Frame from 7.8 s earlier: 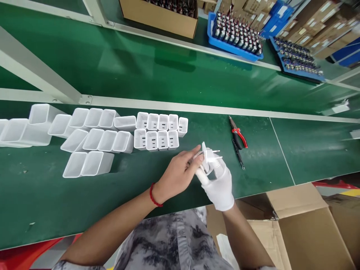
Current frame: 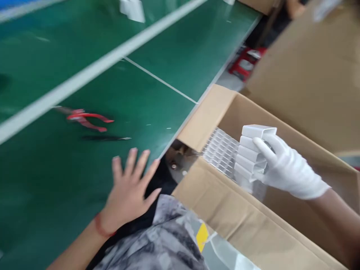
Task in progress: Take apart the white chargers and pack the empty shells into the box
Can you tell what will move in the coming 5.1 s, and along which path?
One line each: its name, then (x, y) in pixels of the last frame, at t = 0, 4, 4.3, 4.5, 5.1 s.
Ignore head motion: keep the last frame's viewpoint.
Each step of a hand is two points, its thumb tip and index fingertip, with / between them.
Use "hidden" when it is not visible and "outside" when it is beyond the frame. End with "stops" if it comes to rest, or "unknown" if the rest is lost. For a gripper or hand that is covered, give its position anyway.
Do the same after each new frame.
stack of white shells: (253, 154) outside stops

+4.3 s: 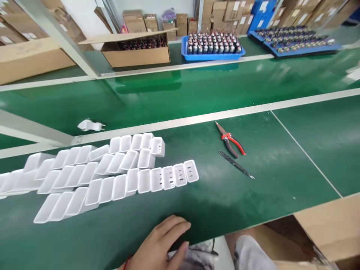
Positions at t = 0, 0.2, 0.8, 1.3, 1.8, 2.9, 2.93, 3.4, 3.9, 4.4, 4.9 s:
white charger shell: (191, 171) (191, 171) (191, 171) (190, 171) (189, 172) (193, 189) (193, 190) (187, 193) (187, 193) (191, 194) (191, 195)
circuit board with plug cap: (89, 125) (89, 125) (89, 125) (100, 122) (171, 140) (193, 209) (192, 209) (174, 210) (173, 211) (181, 204) (182, 200)
left hand: (181, 240)/(191, 229) (162, 255)/(173, 245) outside/(127, 255) (109, 256)/(114, 237) (180, 188)/(179, 165) (201, 206)/(202, 178) (200, 206)/(201, 179) (196, 210)/(195, 179) (197, 210)/(194, 179) (198, 205)/(200, 178) (205, 210)/(198, 178)

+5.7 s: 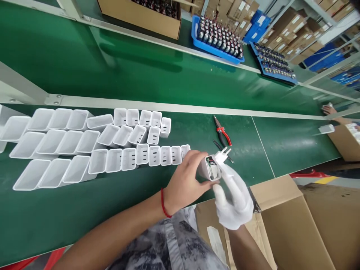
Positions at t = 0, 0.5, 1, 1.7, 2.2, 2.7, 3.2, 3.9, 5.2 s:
white charger shell: (209, 168) (201, 173) (208, 165) (217, 155) (200, 124) (206, 108) (212, 94) stops
circuit board with plug cap: (214, 165) (205, 169) (211, 157) (218, 142) (206, 110) (211, 94) (214, 81) stops
white charger shell: (186, 151) (186, 151) (186, 151) (186, 151) (186, 151) (186, 151) (186, 151) (189, 167) (180, 184)
circuit board with plug cap: hidden hidden hidden hidden hidden outside outside outside (86, 70)
left hand: (212, 177)/(212, 157) (199, 190)/(204, 167) (179, 198)/(185, 174) (177, 196)/(185, 180) (176, 197)/(185, 177) (177, 195)/(184, 183) (169, 159)/(174, 153) (187, 180)/(187, 156) (182, 211)/(182, 172)
right hand: (216, 182)/(226, 168) (204, 180)/(207, 170) unknown

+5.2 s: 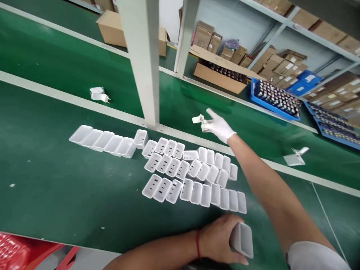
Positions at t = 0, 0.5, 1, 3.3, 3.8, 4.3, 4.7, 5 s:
white charger shell: (242, 239) (275, 243) (285, 252) (283, 245) (284, 245) (283, 246) (271, 233) (269, 232)
circuit board with plug cap: (202, 122) outside outside hidden hidden hidden (306, 237) (297, 233)
left hand: outside/(245, 225) (288, 266)/(278, 226) outside/(286, 247) (289, 257)/(296, 235) (291, 260)/(295, 234) (287, 258)/(295, 235) (269, 243)/(275, 222) (266, 242)/(273, 222)
right hand: (201, 125)/(208, 107) outside/(345, 235) outside/(346, 240) unknown

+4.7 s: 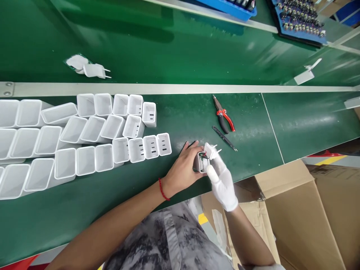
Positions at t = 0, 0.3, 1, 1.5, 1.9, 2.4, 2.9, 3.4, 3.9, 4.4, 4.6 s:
white charger shell: (201, 162) (201, 161) (201, 158) (197, 149) (196, 147) (196, 147) (214, 134) (215, 94) (233, 63) (245, 64) (245, 64)
circuit board with plug cap: (207, 157) (206, 156) (203, 151) (199, 141) (197, 137) (200, 139) (208, 109) (226, 63) (238, 46) (250, 50) (250, 50)
circuit board with plug cap: (82, 65) (82, 65) (82, 65) (82, 65) (82, 65) (82, 65) (82, 65) (82, 65) (82, 65) (192, 39) hidden
white charger shell: (164, 144) (164, 144) (164, 144) (164, 144) (164, 144) (164, 144) (164, 144) (164, 144) (164, 144) (179, 158) (178, 158)
left hand: (204, 170)/(206, 150) (204, 170)/(206, 151) (197, 174)/(201, 148) (180, 185)/(185, 162) (178, 183)/(186, 166) (179, 182)/(189, 164) (182, 187)/(188, 167) (180, 183)/(186, 168) (160, 159)/(168, 148) (180, 167)/(183, 163) (180, 167)/(180, 146)
right hand: (208, 165)/(214, 144) (204, 159)/(204, 147) (201, 164)/(204, 156) (207, 158)/(209, 148) (202, 156)/(205, 144) (200, 160)/(204, 146) (230, 127)/(214, 121) (222, 98)/(225, 88) (231, 68)/(242, 58) (215, 76)/(219, 69) (236, 87)/(233, 77)

